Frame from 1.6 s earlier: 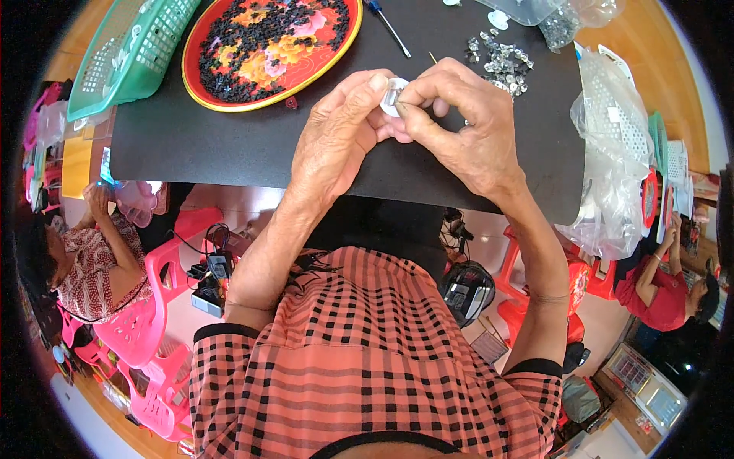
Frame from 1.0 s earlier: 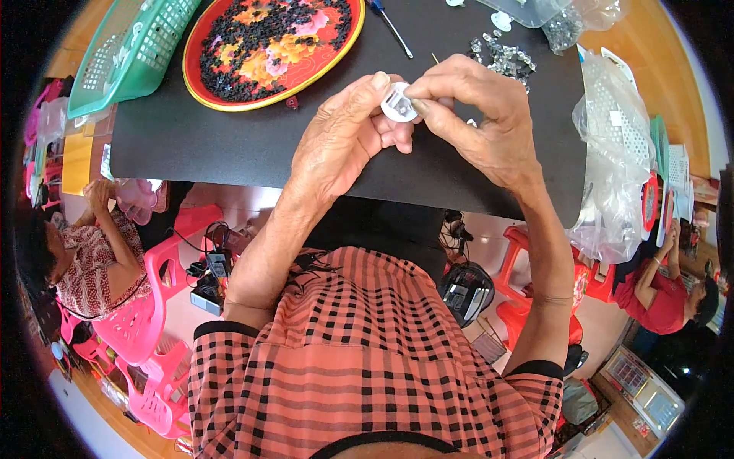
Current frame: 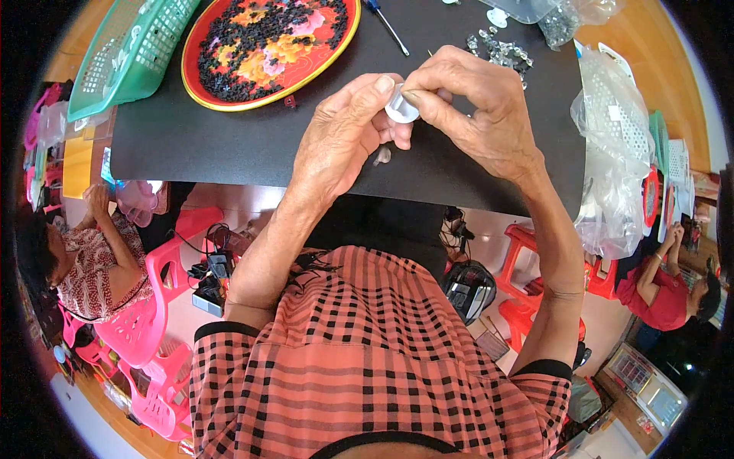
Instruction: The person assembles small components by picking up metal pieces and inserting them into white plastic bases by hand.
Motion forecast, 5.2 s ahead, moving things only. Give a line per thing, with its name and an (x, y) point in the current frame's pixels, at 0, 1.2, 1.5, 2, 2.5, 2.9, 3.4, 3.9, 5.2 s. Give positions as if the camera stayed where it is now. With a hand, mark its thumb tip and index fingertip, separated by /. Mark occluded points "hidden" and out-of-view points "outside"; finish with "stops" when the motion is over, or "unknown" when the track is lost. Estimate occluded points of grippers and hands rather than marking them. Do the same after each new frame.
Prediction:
round white plastic base: (401, 104) (385, 94) (387, 92) (389, 93) (365, 88) stops
small silver metal piece: (382, 155) hidden hidden hidden (422, 131) (422, 131) (412, 126) stops
left hand: (377, 78)/(407, 86) (350, 61)/(387, 67) (357, 62)/(393, 72) (357, 69)/(395, 79) (329, 70)/(367, 71) (333, 72)/(370, 73) stops
right hand: (413, 101)/(413, 89) (381, 205)/(386, 169) (376, 202)/(381, 185) (379, 251)/(385, 250) (433, 136)/(431, 111) (449, 130)/(445, 117) (427, 148)/(432, 143) (432, 124)/(424, 115) (421, 124)/(410, 113)

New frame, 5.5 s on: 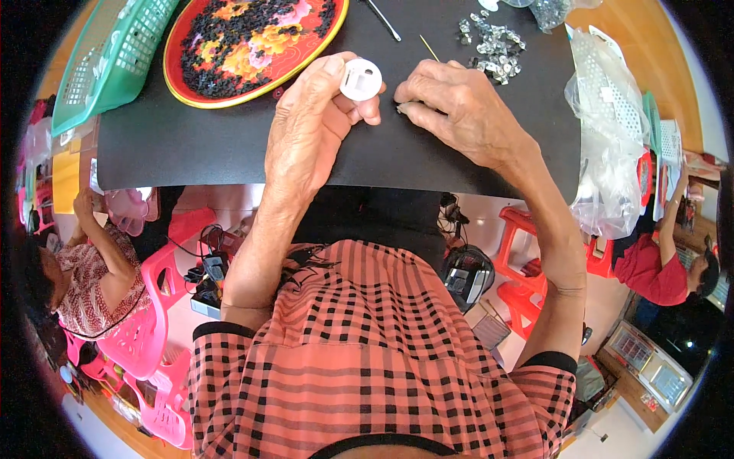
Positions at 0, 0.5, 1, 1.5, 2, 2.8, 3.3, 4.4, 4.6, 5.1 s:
round white plastic base: (360, 79) (368, 78) (369, 80) (363, 82) (356, 84) (357, 84) (359, 85) (375, 88) (381, 91) (394, 93)
small silver metal piece: (401, 109) (372, 84) (357, 81) (352, 82) (344, 86) (341, 88) (347, 86) hidden hidden hidden
left hand: (326, 63)/(362, 61) (337, 65)/(363, 56) (340, 68)/(364, 59) (330, 61)/(363, 61) (326, 59)/(364, 68) (330, 60)/(364, 67) (330, 61)/(366, 67) (351, 71)/(380, 72) (361, 75)/(387, 74) (375, 80)/(399, 80)
right hand: (413, 111)/(408, 100) (391, 91)/(394, 85) (378, 90)/(383, 88) (378, 93)/(380, 87) (372, 96)/(362, 74) (374, 99)/(367, 84) (377, 104)/(369, 81) (382, 105)/(378, 86) (383, 104)/(382, 88) (413, 76)/(403, 70)

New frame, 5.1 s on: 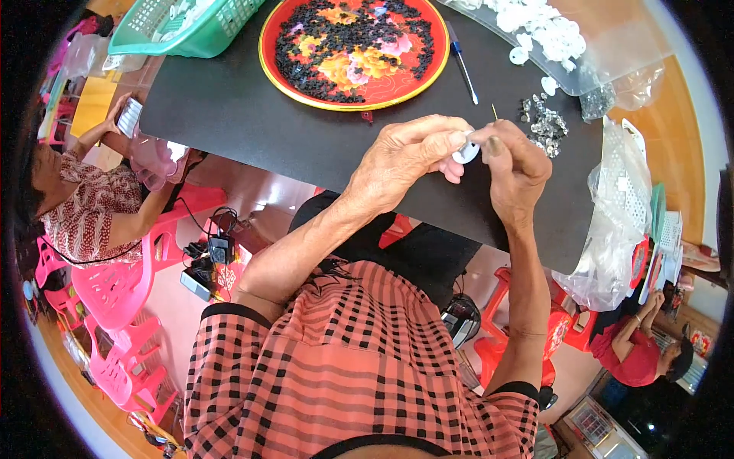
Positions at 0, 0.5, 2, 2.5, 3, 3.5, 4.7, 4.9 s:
round white plastic base: (466, 149) (474, 163) (479, 163) (481, 163) (482, 162) (479, 166) (451, 117) (453, 116)
left hand: (457, 135)/(469, 138) (472, 154)/(481, 158) (477, 164)/(483, 163) (478, 167)/(483, 164) (477, 168)/(483, 164) (475, 163)/(483, 163) (436, 110)/(451, 106) (438, 112)/(454, 105)
right hand: (482, 139)/(477, 133) (392, 70)/(389, 61) (383, 63)/(383, 56) (359, 70)/(359, 63) (357, 75)/(361, 70) (363, 71)/(360, 64) (460, 116)/(462, 112) (464, 116)/(465, 113)

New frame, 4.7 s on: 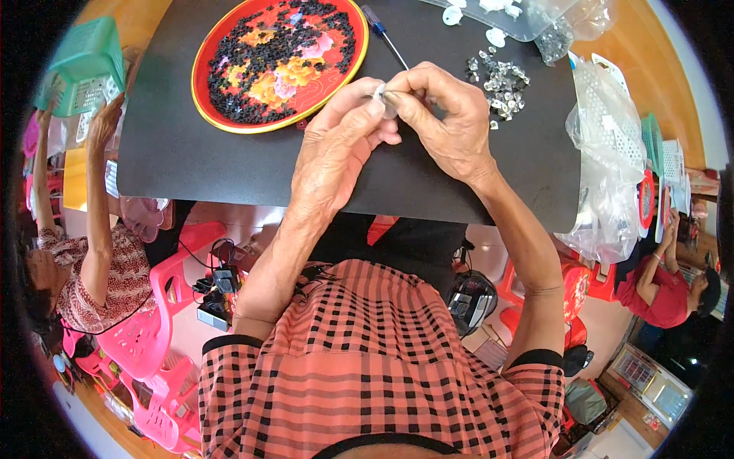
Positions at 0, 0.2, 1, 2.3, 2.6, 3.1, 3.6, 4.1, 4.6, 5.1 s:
round white plastic base: (384, 100) (385, 99) (389, 110) (389, 115) (384, 114) (387, 112) (387, 115) (384, 123) (378, 117) (378, 119)
small silver metal piece: hidden hidden (387, 111) (387, 117) (383, 117) (383, 113) (383, 114) (379, 121) stops
left hand: (364, 98)/(383, 89) (364, 100)/(386, 87) (356, 100)/(394, 94) (366, 98)/(400, 110) (366, 96)/(392, 114) (360, 94)/(394, 110) (360, 96)/(398, 101) (358, 105)/(396, 121) (353, 105)/(393, 112) (355, 108)/(392, 104)
right hand: (392, 96)/(394, 92) (395, 96)/(396, 92) (397, 103)/(400, 94) (399, 112)/(402, 102) (396, 122)/(394, 105) (393, 125)/(388, 99) (388, 131)/(382, 99) (389, 137)/(379, 108) (391, 132)/(381, 106) (394, 131)/(384, 103)

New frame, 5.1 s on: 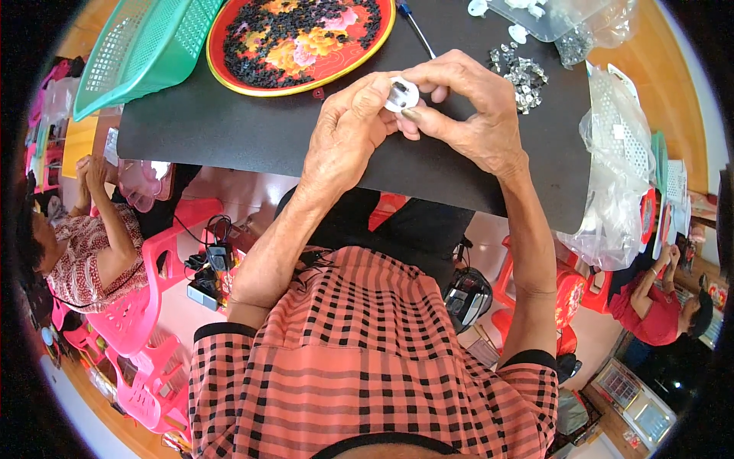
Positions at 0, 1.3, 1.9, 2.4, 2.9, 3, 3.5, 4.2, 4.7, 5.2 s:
round white plastic base: (400, 95) (410, 103) (398, 97) (398, 100) (396, 100) (398, 102) (400, 94) (398, 94) (407, 103) (413, 116)
small silver metal piece: (397, 96) (407, 101) (396, 98) (394, 101) (392, 101) (393, 101) (397, 93) (395, 94) (402, 103) (408, 116)
tiny black plastic piece: (400, 87) hidden (402, 90) (402, 92) (400, 94) (401, 95) (404, 87) (399, 87) (411, 99) (418, 112)
left hand: (378, 80)/(414, 83) (386, 81)/(425, 91) (376, 77)/(414, 86) (377, 78)/(415, 86) (374, 81)/(410, 72) (376, 80)/(412, 72) (376, 75)/(408, 74) (374, 72)/(410, 80) (384, 79)/(417, 93) (397, 92)/(420, 111)
right hand: (414, 110)/(409, 79) (417, 94)/(419, 84) (417, 102)/(411, 82) (419, 107)/(413, 84) (422, 104)/(416, 79) (424, 106)/(416, 81) (424, 103)/(413, 80) (412, 109)/(410, 89) (417, 124)/(419, 91) (420, 136)/(431, 106)

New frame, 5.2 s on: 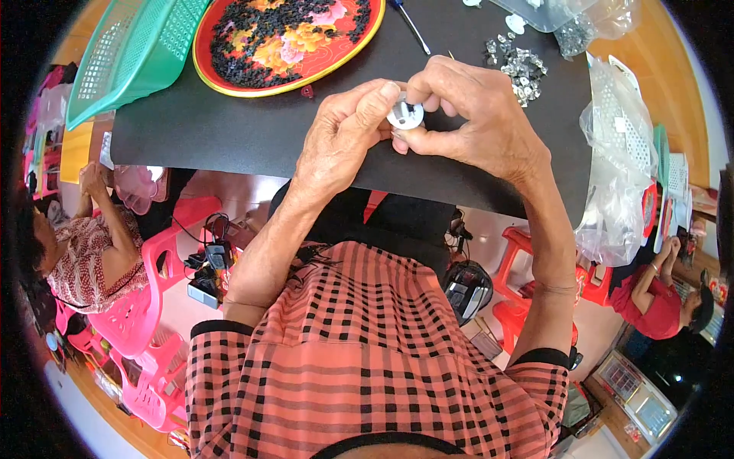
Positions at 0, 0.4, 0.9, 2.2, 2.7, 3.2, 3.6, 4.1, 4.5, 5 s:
round white plastic base: (405, 111) (405, 113) (406, 112) (393, 98) (390, 99) (391, 91) (394, 92) (391, 94) (395, 95) (404, 92)
small silver metal piece: (400, 111) (401, 112) (403, 111) (390, 97) (386, 99) (386, 92) (390, 91) (386, 95) (391, 96) (401, 93)
tiny black plastic piece: (411, 108) (411, 110) (411, 107) (398, 92) (396, 88) (394, 84) (398, 86) (396, 88) (400, 88) (409, 86)
left hand: (387, 87)/(413, 106) (387, 87)/(411, 110) (393, 87)/(412, 111) (370, 73)/(405, 87) (368, 74)/(404, 86) (366, 71)/(403, 73) (372, 71)/(405, 76) (364, 65)/(392, 61) (374, 72)/(399, 66) (360, 76)/(394, 68)
right hand: (413, 133)/(423, 101) (412, 134)/(424, 103) (413, 134)/(428, 102) (419, 106)/(408, 84) (411, 110)/(401, 92) (438, 85)/(423, 69) (423, 97)/(411, 80) (406, 113)/(400, 67) (399, 115)/(392, 67) (399, 112)/(406, 68)

